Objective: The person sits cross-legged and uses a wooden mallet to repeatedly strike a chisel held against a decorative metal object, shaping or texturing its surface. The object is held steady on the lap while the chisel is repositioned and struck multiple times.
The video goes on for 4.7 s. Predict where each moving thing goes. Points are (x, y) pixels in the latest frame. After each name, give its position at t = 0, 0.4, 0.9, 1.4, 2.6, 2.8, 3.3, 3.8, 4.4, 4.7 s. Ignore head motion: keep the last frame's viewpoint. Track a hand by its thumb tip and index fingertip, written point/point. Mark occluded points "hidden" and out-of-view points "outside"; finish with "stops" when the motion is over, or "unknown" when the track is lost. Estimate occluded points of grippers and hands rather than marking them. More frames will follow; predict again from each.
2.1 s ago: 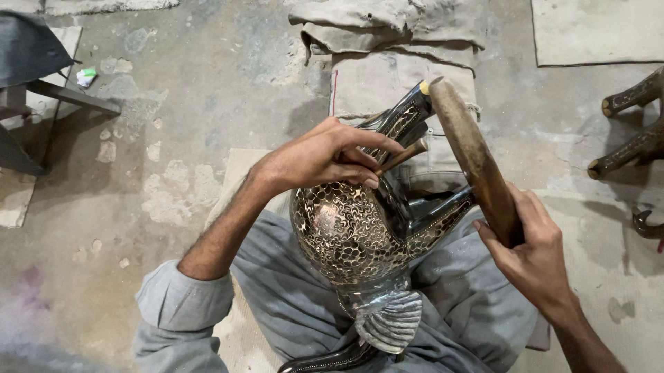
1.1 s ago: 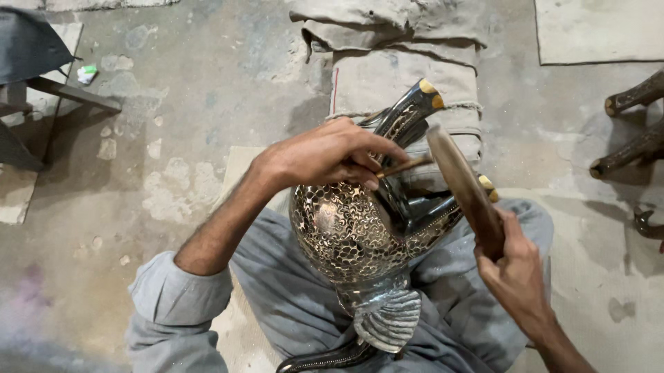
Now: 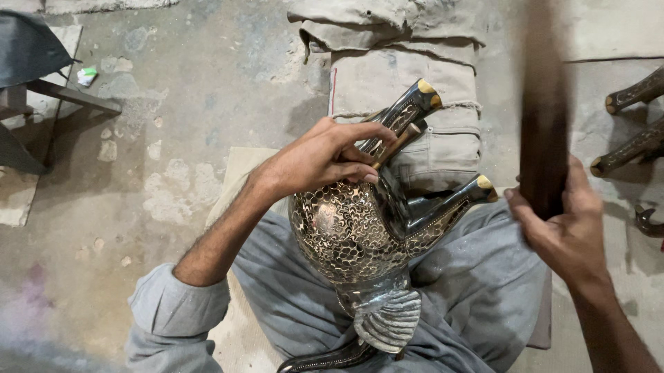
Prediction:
wooden mallet: (545, 114) (490, 166) (525, 144) (542, 139) (515, 156) (483, 165) (484, 165) (479, 177) (466, 113) (504, 30)
metal chisel: (397, 145) (398, 147) (400, 147) (402, 149) (403, 153) (404, 153) (405, 153) (394, 151) (347, 132) (348, 131)
left hand: (377, 176)/(392, 140) (381, 177)/(399, 139) (376, 175)/(395, 139) (378, 175)/(396, 141) (377, 173)/(402, 142) (378, 174)/(402, 143) (376, 174)/(402, 142) (374, 166)/(406, 134) (355, 163)/(340, 120) (354, 162)/(344, 119)
right hand: (515, 192)/(537, 155) (504, 215)/(508, 164) (501, 212)/(524, 168) (500, 213)/(519, 178) (505, 211)/(529, 176) (504, 221)/(519, 176) (505, 219)/(518, 177) (512, 229)/(512, 178) (521, 147)/(498, 100) (502, 75)/(513, 4)

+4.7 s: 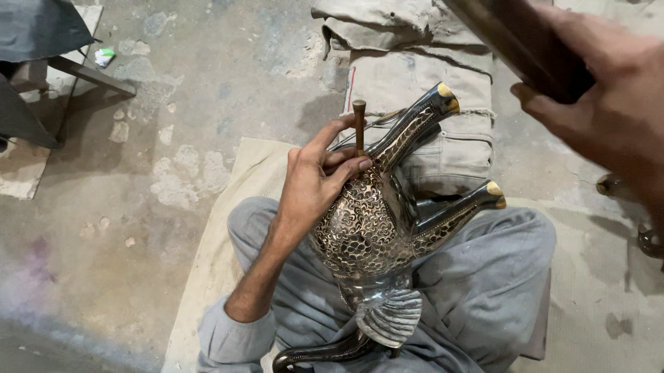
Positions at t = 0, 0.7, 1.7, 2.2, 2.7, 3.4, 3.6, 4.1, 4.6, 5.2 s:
wooden mallet: (524, 41) (472, 94) (504, 35) (483, 55) (492, 56) (495, 52) (508, 29) (473, 20) (437, 28) (467, 75)
left hand: (364, 161)/(357, 117) (364, 154)/(353, 116) (363, 156)/(349, 123) (359, 150)/(353, 112) (364, 148)/(353, 109) (362, 151)/(349, 114) (363, 153)/(350, 120) (357, 153)/(346, 117) (351, 153)/(345, 114) (358, 154)/(349, 118)
right hand: (518, 86)/(535, 17) (530, 114)/(491, 66) (528, 68)/(508, 10) (540, 77)/(508, 21) (536, 79)/(500, 20) (541, 87)/(500, 47) (514, 63)/(485, 7) (497, 67)/(465, 10) (474, 64)/(453, 1) (503, 86)/(459, 57)

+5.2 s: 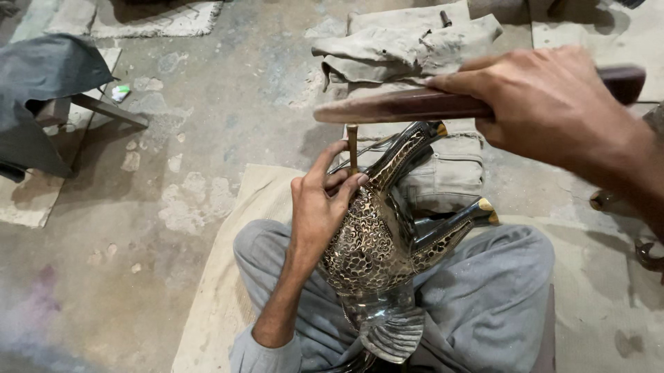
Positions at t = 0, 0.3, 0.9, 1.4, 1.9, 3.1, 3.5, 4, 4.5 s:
wooden mallet: (456, 102) (467, 107) (561, 167) (591, 208) (482, 184) (388, 155) (403, 184) (415, 183) (426, 188)
metal chisel: (353, 151) (348, 155) (274, 220) (325, 226) (368, 228) (368, 221) (371, 222) (374, 221) (378, 223)
left hand: (359, 176)/(349, 143) (354, 171)/(344, 142) (293, 237)/(270, 211) (339, 240)/(325, 214) (379, 240)/(369, 217) (371, 237)/(359, 213) (373, 236)/(361, 211) (373, 234)/(366, 209) (378, 236)/(373, 210)
right hand: (491, 111)/(449, 86) (509, 110)/(462, 87) (531, 235)/(560, 182) (506, 252)/(523, 245) (490, 246)/(503, 215) (468, 207)/(467, 175) (495, 198)/(494, 177) (515, 197)/(510, 176) (529, 210)/(514, 181)

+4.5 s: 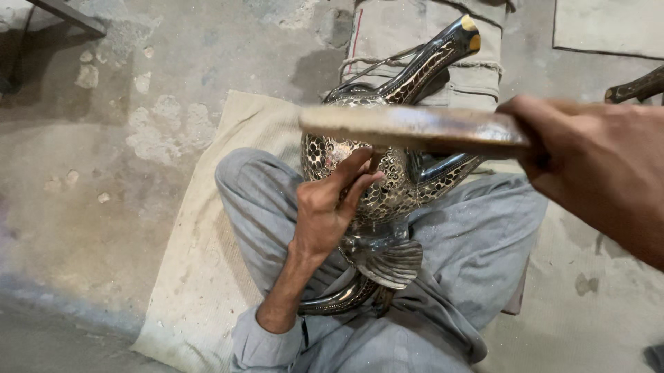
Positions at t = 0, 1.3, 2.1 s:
wooden mallet: (425, 130) (450, 126) (454, 119)
metal chisel: (375, 162) (390, 156) (356, 157)
left hand: (373, 176)/(370, 147) (382, 172)/(383, 142) (367, 170)/(345, 142)
right hand: (528, 156)/(518, 125) (531, 167)/(530, 140) (525, 137)/(502, 96)

